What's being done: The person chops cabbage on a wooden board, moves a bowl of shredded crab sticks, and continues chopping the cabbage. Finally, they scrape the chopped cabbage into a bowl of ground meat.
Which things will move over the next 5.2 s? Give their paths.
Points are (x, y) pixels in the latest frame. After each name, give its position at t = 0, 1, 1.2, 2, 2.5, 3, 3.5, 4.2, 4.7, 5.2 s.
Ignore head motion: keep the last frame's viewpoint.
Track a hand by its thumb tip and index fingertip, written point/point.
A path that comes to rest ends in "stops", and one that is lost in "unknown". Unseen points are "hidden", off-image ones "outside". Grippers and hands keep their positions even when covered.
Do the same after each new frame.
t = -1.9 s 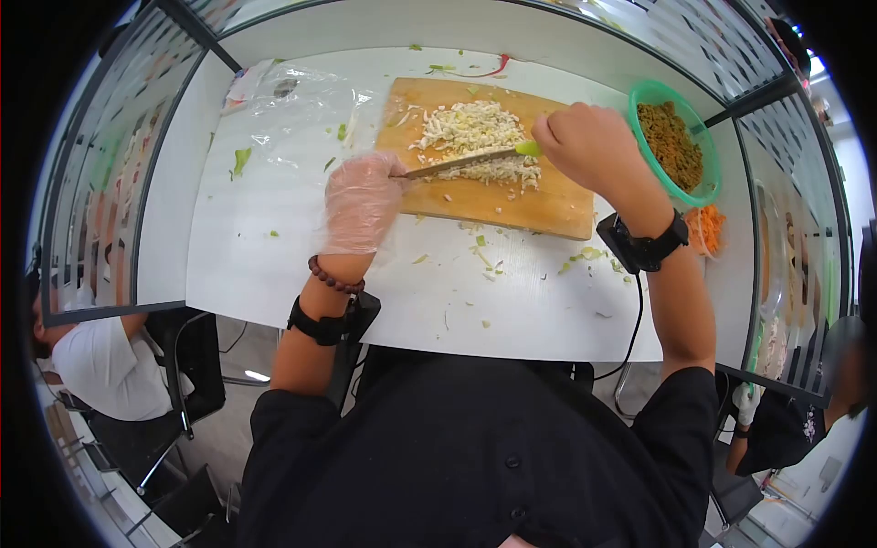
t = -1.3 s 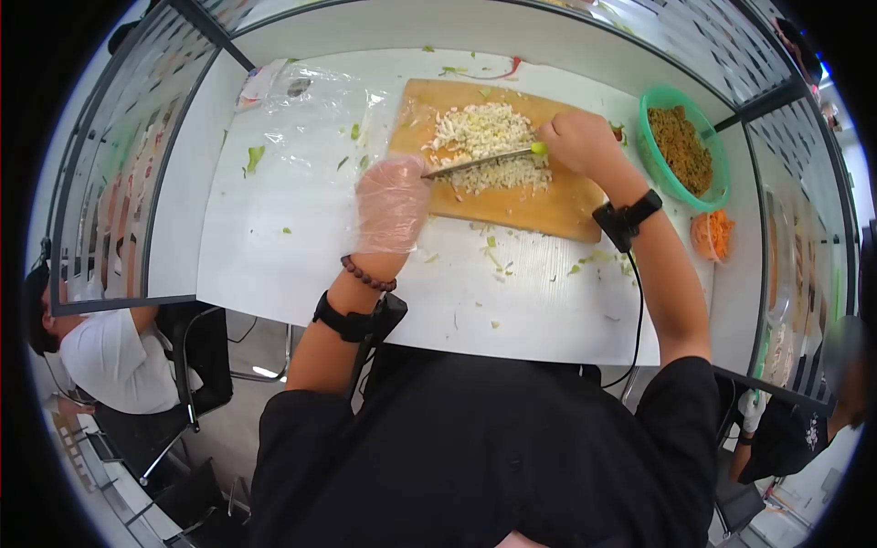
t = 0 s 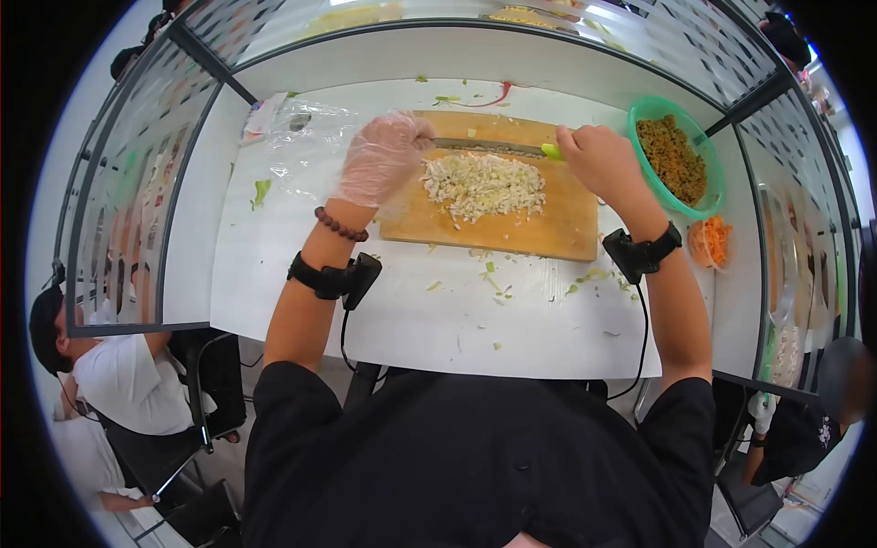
knife with lime-green handle: (513, 148) (505, 168) (505, 166) (503, 179) (518, 170) (505, 190) (520, 193) (522, 202) (528, 178) (523, 179)
left hand: (427, 143)/(426, 137) (428, 165)/(428, 160) (424, 169)/(425, 163) (422, 179)/(422, 175) (426, 169)/(429, 161) (423, 192)/(422, 186) (435, 190)/(434, 187) (437, 204)/(436, 197) (432, 175)/(431, 169) (440, 174)/(439, 170)
right hand: (563, 131)/(579, 153) (557, 151)/(568, 165) (554, 149)/(565, 166) (550, 163)/(568, 182) (575, 155)/(586, 173) (554, 174)/(566, 191) (571, 178)/(583, 196) (571, 185)/(582, 202) (578, 159)/(589, 178) (576, 168)/(590, 182)

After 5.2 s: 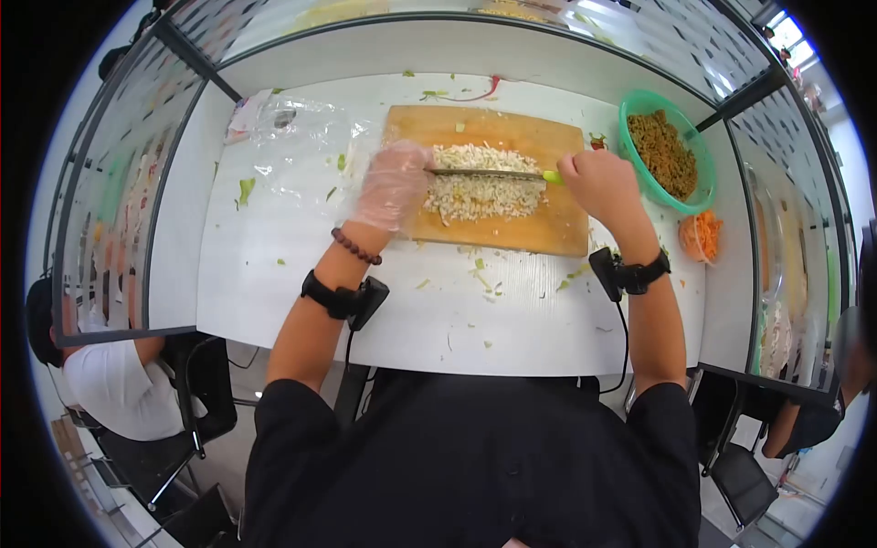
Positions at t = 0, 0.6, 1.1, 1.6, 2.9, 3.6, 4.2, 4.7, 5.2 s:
knife with lime-green handle: (513, 174) (491, 155) (540, 173) (496, 146) (541, 155) (531, 179) (522, 168) (538, 168) (535, 172)
left hand: (427, 170)/(427, 165) (414, 158)/(410, 151) (458, 166)/(457, 157) (418, 150)/(416, 143) (452, 137)/(453, 128) (414, 68)/(436, 66) (349, 57)/(372, 53) (366, 62)/(382, 59) (375, 64)/(391, 63)
right hand: (566, 163)/(581, 177) (541, 146)/(556, 154) (592, 167)/(600, 178) (544, 140)/(557, 150) (591, 144)/(603, 173) (550, 213)/(570, 246) (541, 194)/(571, 223) (556, 216)/(572, 206) (737, 409)/(733, 407)

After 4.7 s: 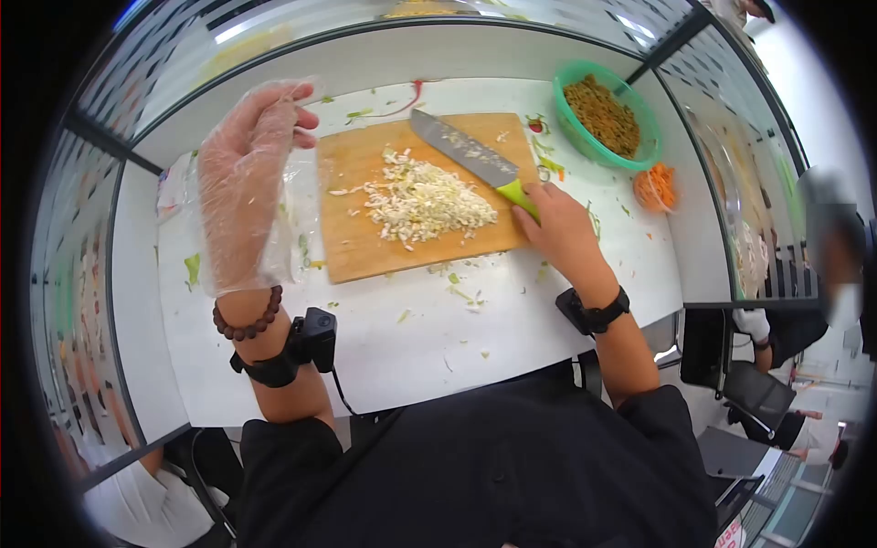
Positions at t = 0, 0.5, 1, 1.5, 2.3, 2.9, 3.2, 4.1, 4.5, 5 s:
green bowl of shredded crab sticks: hidden hidden (757, 289) (750, 336) (693, 321) (238, 248) (227, 261) (252, 234) stops
left hand: (291, 101)/(307, 93) (300, 102)/(317, 95) (280, 100)/(303, 93) (297, 101)/(319, 97) (192, 120)/(225, 95) (163, 433)/(161, 395) (179, 396)/(188, 369) (163, 263)/(179, 240) (179, 312)/(184, 276) (201, 243)/(179, 220)
right hand: (517, 210)/(530, 196) (732, 333)/(727, 332) (750, 305)/(745, 296) (742, 364)/(739, 347) (693, 397)/(695, 362) (283, 254)/(272, 245) (320, 294)/(308, 281) (575, 261)/(564, 250) (550, 265)/(539, 256) (575, 275)/(567, 267)

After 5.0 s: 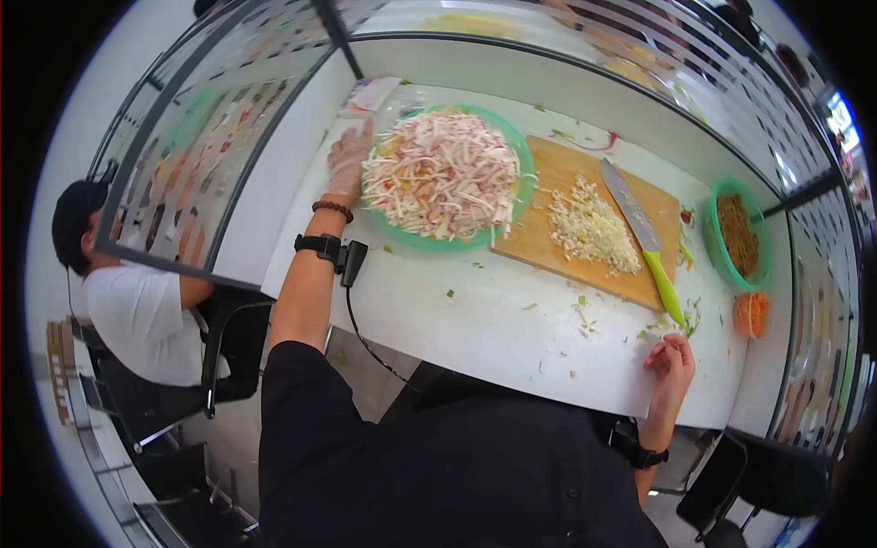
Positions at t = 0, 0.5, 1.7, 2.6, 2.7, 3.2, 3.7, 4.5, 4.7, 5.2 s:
left hand: (379, 154)/(369, 123) (386, 160)/(393, 152) (466, 113)/(456, 114) (320, 176)/(310, 169) (334, 200)/(325, 194) (372, 153)/(369, 135) (369, 177)/(372, 163) (434, 114)/(414, 122) (460, 111)/(455, 104) (592, 282)/(604, 238)
right hand: (669, 347)/(666, 338) (667, 353)/(663, 344) (666, 352)/(662, 347) (666, 351)/(660, 346) (666, 352)/(660, 346) (665, 350)/(660, 345) (663, 349)/(658, 343) (662, 351)/(658, 346) (663, 354)/(659, 348) (671, 302)/(683, 274)

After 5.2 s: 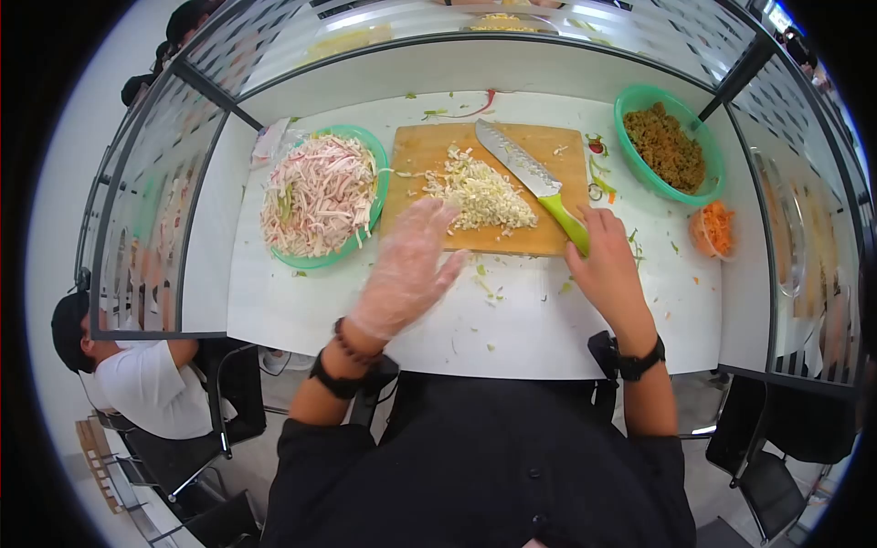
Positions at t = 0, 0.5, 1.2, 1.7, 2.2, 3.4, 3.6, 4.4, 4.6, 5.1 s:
knife with lime-green handle: (536, 178) (566, 172) (536, 191) (532, 230) (538, 241) (529, 212) (529, 212) (533, 191) (537, 187) (531, 184)
left hand: (456, 253)/(453, 205) (484, 182)/(451, 153) (447, 165)/(448, 142) (446, 205)/(449, 202) (454, 229)/(457, 228) (450, 205)/(447, 199) (451, 207)/(448, 202) (455, 194)/(453, 189) (456, 188)/(455, 183) (451, 182)/(451, 181)
right hand: (578, 246)/(584, 210) (592, 222)/(589, 210) (563, 236)/(558, 230) (579, 261)/(581, 245) (567, 252)/(588, 246) (573, 191)/(586, 209) (571, 195)/(586, 212) (577, 175)/(592, 193) (577, 169)/(591, 187) (571, 166)/(584, 183)

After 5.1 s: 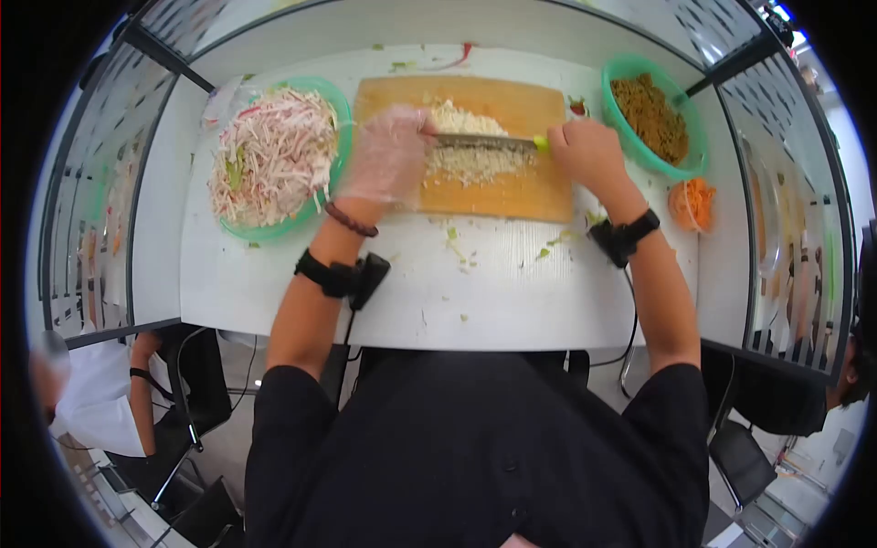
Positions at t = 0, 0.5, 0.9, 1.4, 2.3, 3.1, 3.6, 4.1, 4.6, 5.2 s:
knife with lime-green handle: (507, 142) (508, 130) (506, 134) (501, 135) (502, 134) (500, 125) (503, 116) (499, 107) (495, 94) (495, 86)
left hand: (423, 137)/(423, 135) (425, 121)/(426, 117) (425, 127)/(424, 124) (414, 128)/(413, 125) (417, 132)/(416, 126) (416, 123)/(419, 117) (421, 107)/(421, 100) (421, 102)/(418, 97) (413, 93)/(415, 85) (412, 72)/(413, 66)
right hand: (556, 127)/(567, 145) (555, 131)/(567, 147) (552, 123)/(564, 136) (553, 120)/(568, 140) (549, 119)/(564, 133) (542, 111)/(557, 127) (548, 96)/(560, 113) (546, 95)/(557, 110) (542, 79)/(557, 96) (543, 71)/(552, 86)

